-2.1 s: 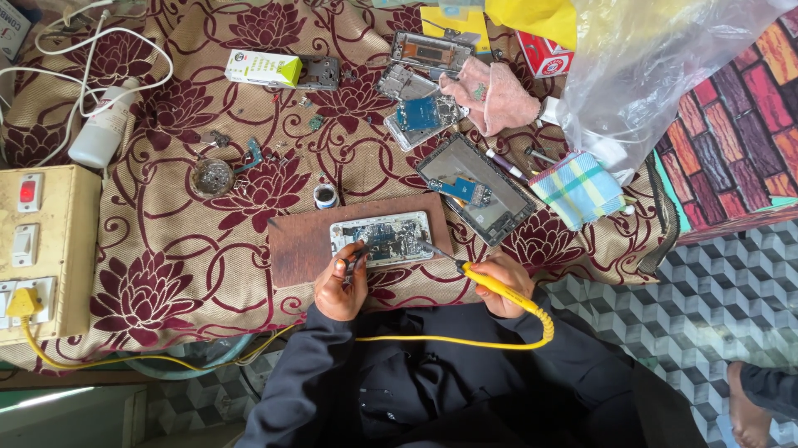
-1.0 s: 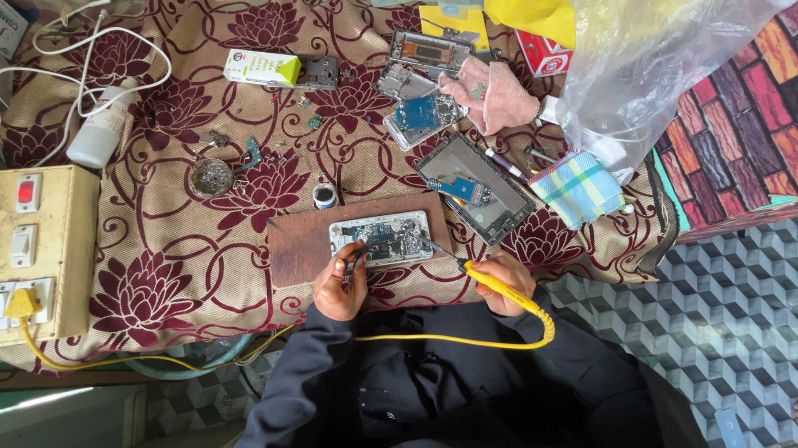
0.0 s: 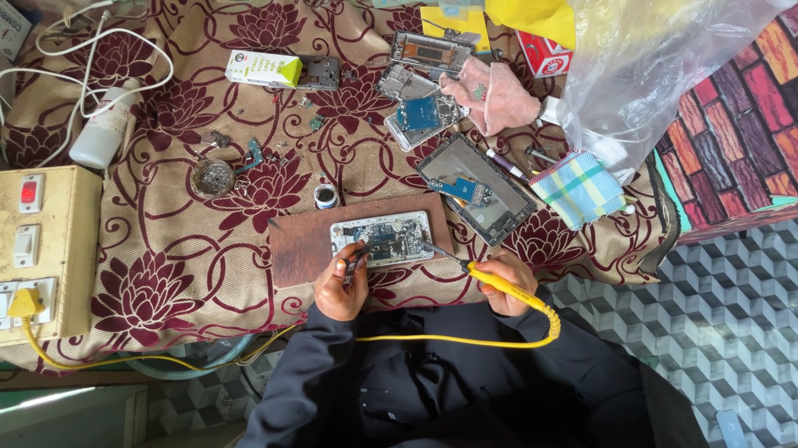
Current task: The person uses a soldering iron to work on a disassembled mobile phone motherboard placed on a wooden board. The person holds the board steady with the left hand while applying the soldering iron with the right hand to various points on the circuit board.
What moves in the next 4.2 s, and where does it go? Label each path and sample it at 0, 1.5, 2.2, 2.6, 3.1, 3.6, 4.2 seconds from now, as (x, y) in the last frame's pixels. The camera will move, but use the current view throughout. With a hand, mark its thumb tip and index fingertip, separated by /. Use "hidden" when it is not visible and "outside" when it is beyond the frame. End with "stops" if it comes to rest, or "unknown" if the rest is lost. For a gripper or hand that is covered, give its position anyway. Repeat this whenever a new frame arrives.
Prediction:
yellow soldering iron: (490, 279) (472, 244) stops
metal tweezers: (352, 263) (363, 258) (372, 263) (349, 254) stops
left hand: (361, 258)/(337, 259) (368, 254)/(352, 256) (376, 262)/(365, 263) (356, 252)/(348, 242) stops
right hand: (480, 286)/(484, 262) (459, 243)/(463, 238) (453, 248)/(461, 241) (453, 249)/(459, 244) (452, 246)/(457, 237) stops

